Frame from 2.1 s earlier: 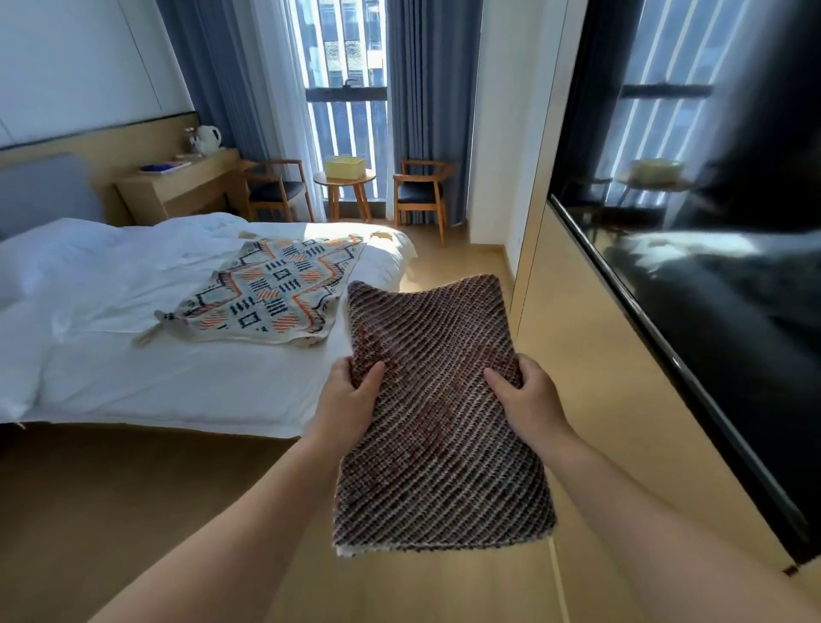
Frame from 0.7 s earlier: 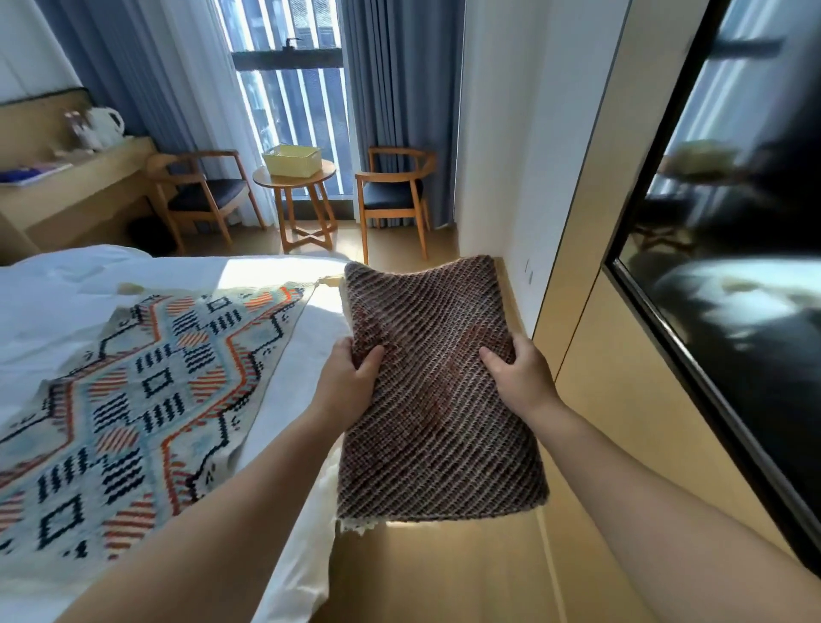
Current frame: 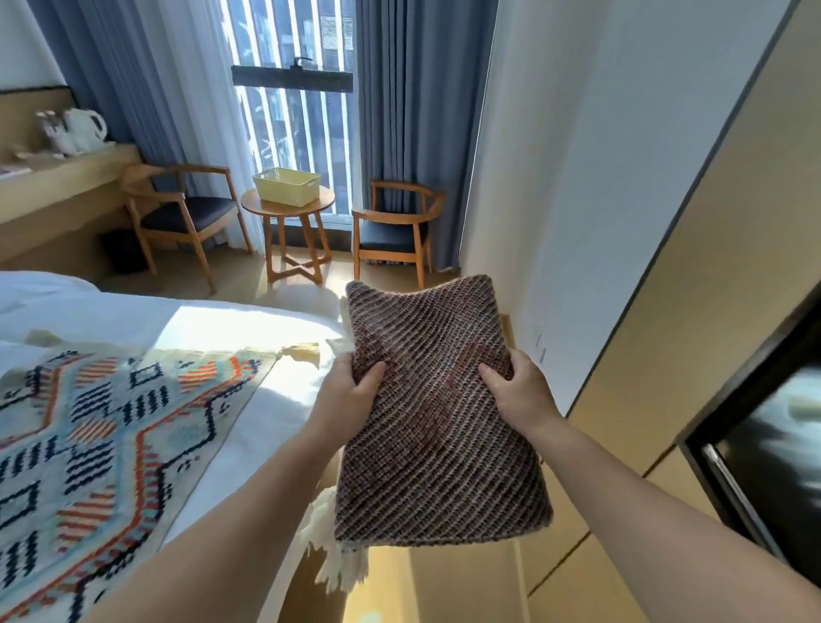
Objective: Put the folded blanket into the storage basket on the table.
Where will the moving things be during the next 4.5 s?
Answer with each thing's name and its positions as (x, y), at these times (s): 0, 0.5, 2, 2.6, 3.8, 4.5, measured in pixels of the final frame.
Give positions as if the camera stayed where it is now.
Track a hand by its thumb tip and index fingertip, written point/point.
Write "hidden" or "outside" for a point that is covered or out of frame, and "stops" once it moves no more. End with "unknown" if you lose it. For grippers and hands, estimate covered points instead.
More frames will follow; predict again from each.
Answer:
folded brown-gray knitted blanket: (435, 411) (409, 260) (343, 134) (315, 126) (289, 117) (282, 148)
left hand: (381, 359)/(374, 356) (377, 233)/(372, 235) (323, 128)/(318, 128) (295, 120)/(291, 120) (273, 116)/(270, 117) (270, 158)/(268, 161)
right hand: (479, 359)/(485, 351) (442, 242)/(447, 238) (357, 128)/(356, 125) (322, 125)/(321, 124) (299, 114)/(300, 114) (288, 144)/(287, 144)

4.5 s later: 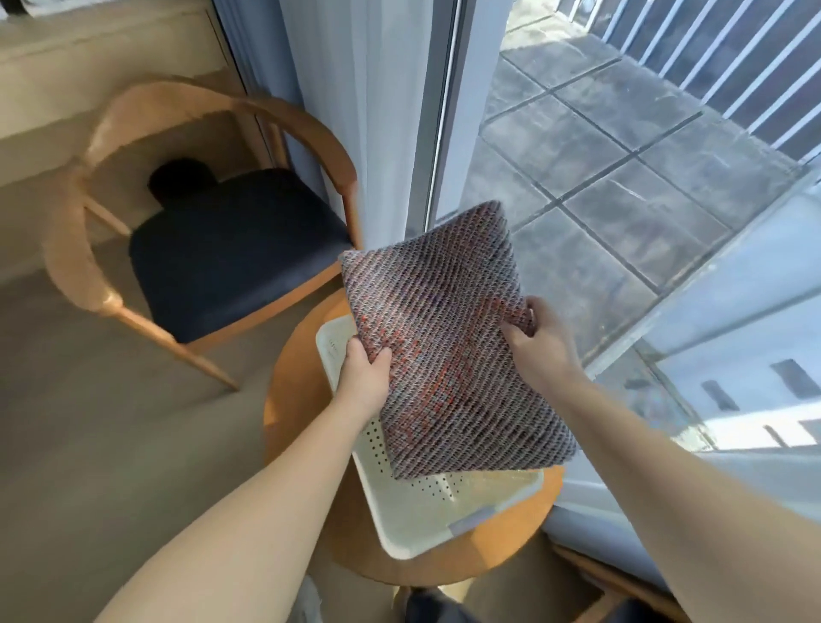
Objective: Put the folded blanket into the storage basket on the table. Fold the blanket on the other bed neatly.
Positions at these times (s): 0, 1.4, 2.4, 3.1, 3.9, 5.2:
folded brown-gray knitted blanket: (449, 349) (416, 419) (402, 431) hidden hidden hidden
left hand: (385, 344)/(379, 340) (400, 380)/(365, 357) (365, 396)/(338, 353) unknown
right hand: (501, 315)/(505, 304) (420, 373)/(432, 339) (417, 409)/(443, 357) outside unknown

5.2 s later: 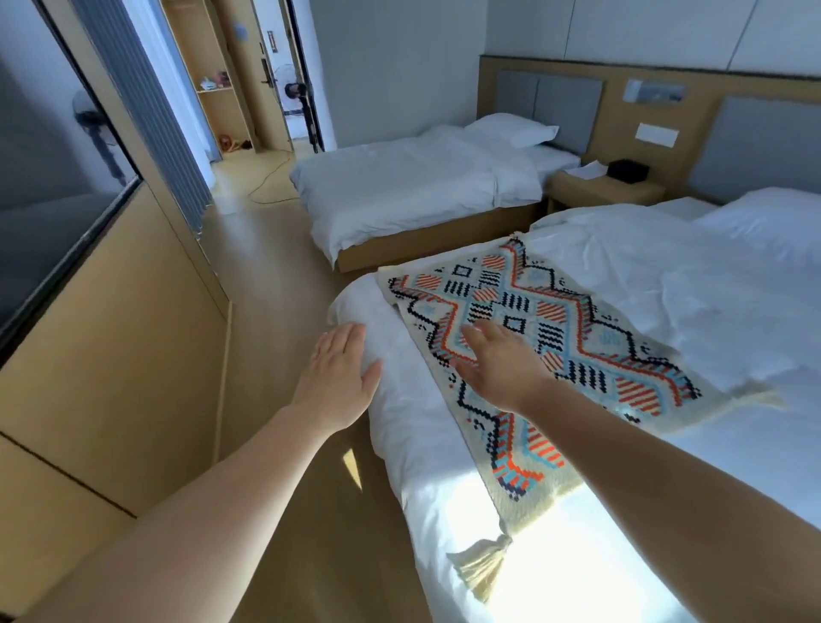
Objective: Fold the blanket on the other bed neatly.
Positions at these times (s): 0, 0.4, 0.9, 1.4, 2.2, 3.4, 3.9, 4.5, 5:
geometric patterned blanket with tassels: (526, 334) (526, 334) (526, 334) (526, 334) (526, 334) (535, 362) (517, 352) (497, 350) (494, 360)
left hand: (379, 355)/(361, 318) (352, 301)/(352, 272) (458, 293)/(467, 268) (532, 283)/(542, 264) (610, 337)/(622, 325) (614, 327)/(636, 320) (601, 328)/(601, 332) (538, 340)/(537, 346) (494, 362)/(493, 366)
right hand: (453, 359)/(463, 325) (412, 325)/(437, 305) (514, 332)/(545, 320) (587, 337)/(615, 332) (663, 378)/(684, 373) (713, 397)/(704, 394) (694, 397)/(683, 395) (638, 426)/(635, 428) (605, 462)/(600, 463)

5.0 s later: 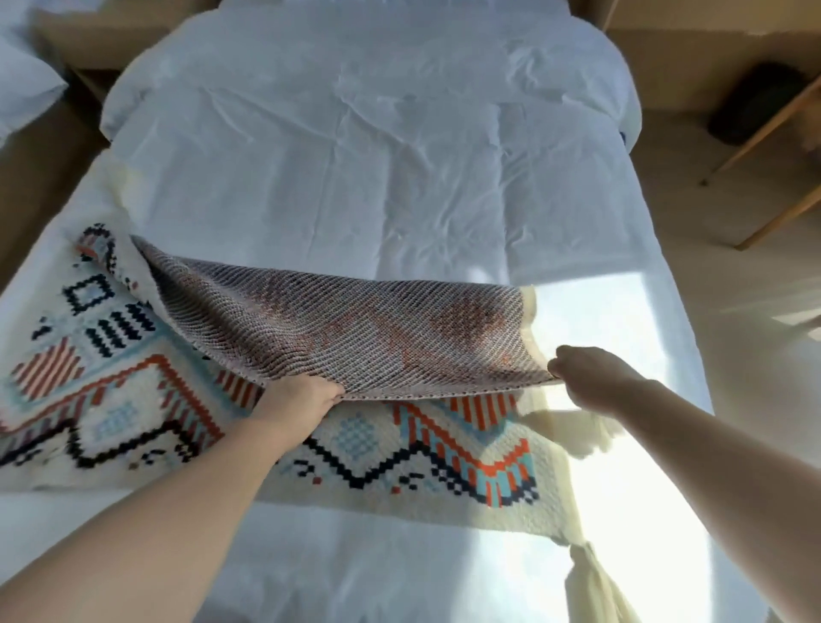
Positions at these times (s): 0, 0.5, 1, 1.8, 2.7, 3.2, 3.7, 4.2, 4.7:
geometric patterned blanket with tassels: (295, 360) (288, 374) (288, 379) (306, 384) (303, 370) (273, 366) (276, 386) (284, 386) (281, 373)
left hand: (334, 394)/(335, 397) (314, 487)/(322, 485) (348, 506)/(350, 488) (317, 461)/(301, 420) (25, 431)/(32, 403) outside outside/(22, 358) outside outside
right hand: (570, 368)/(555, 368) (604, 493)/(592, 491) (545, 529)/(550, 487) (379, 454)/(399, 402) (113, 404)/(141, 363) (82, 342)/(74, 310) (38, 404)/(15, 376) (103, 418)/(96, 374) (144, 443)/(144, 395)

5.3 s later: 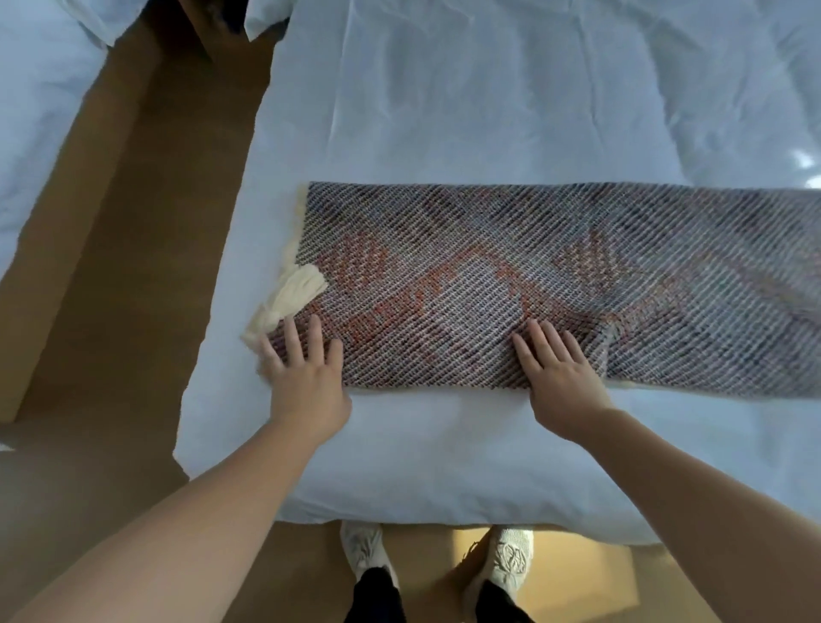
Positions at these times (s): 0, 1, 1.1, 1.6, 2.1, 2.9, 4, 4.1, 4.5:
geometric patterned blanket with tassels: (590, 285) (544, 297) (539, 295) (532, 306) (532, 306) (522, 322) (615, 276) (614, 271) (560, 291)
left hand: (347, 385)/(338, 332) (552, 387)/(567, 336) (590, 373)/(590, 327) (713, 368)/(706, 319) outside outside outside outside outside
right hand: (540, 388)/(524, 335) (708, 389)/(684, 347) (706, 372)/(691, 333) (801, 372)/(820, 338) outside outside outside outside outside

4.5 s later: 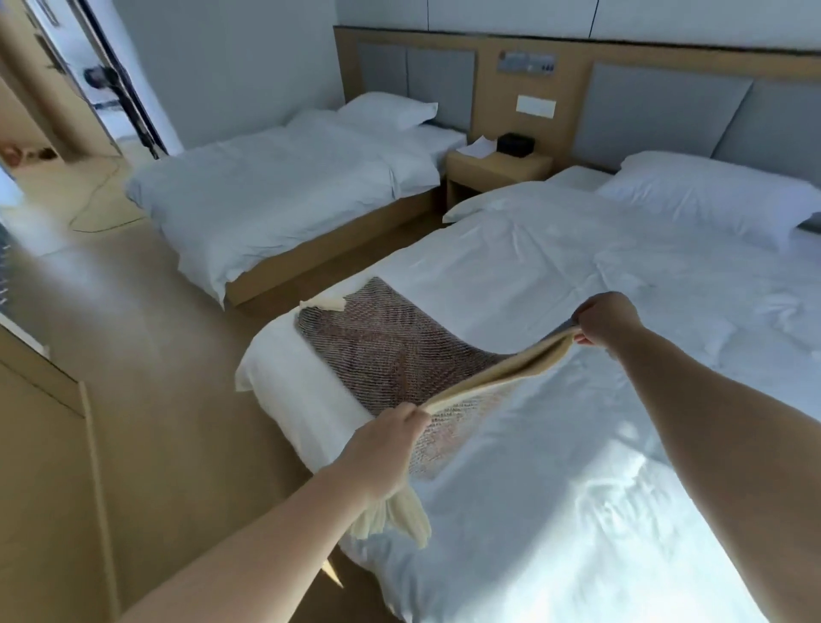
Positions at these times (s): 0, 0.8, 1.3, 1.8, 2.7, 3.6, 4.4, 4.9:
geometric patterned blanket with tassels: (417, 379) (400, 354) (391, 344) (368, 344) (376, 342) (380, 349) (372, 335) (376, 335)
left hand: (403, 440)/(431, 410) (304, 336)/(328, 313) (287, 302)/(309, 281) (288, 305)/(309, 292) (317, 314)/(326, 308) (364, 325)/(365, 311) (384, 374)/(397, 358) (404, 411)/(422, 391)
right hand: (583, 319)/(575, 322) (453, 249)/(448, 261) (417, 233)/(415, 244) (391, 255)/(387, 261) (359, 283)/(373, 273) (432, 338)/(460, 338) (381, 397)/(406, 400) (447, 353)/(460, 342)

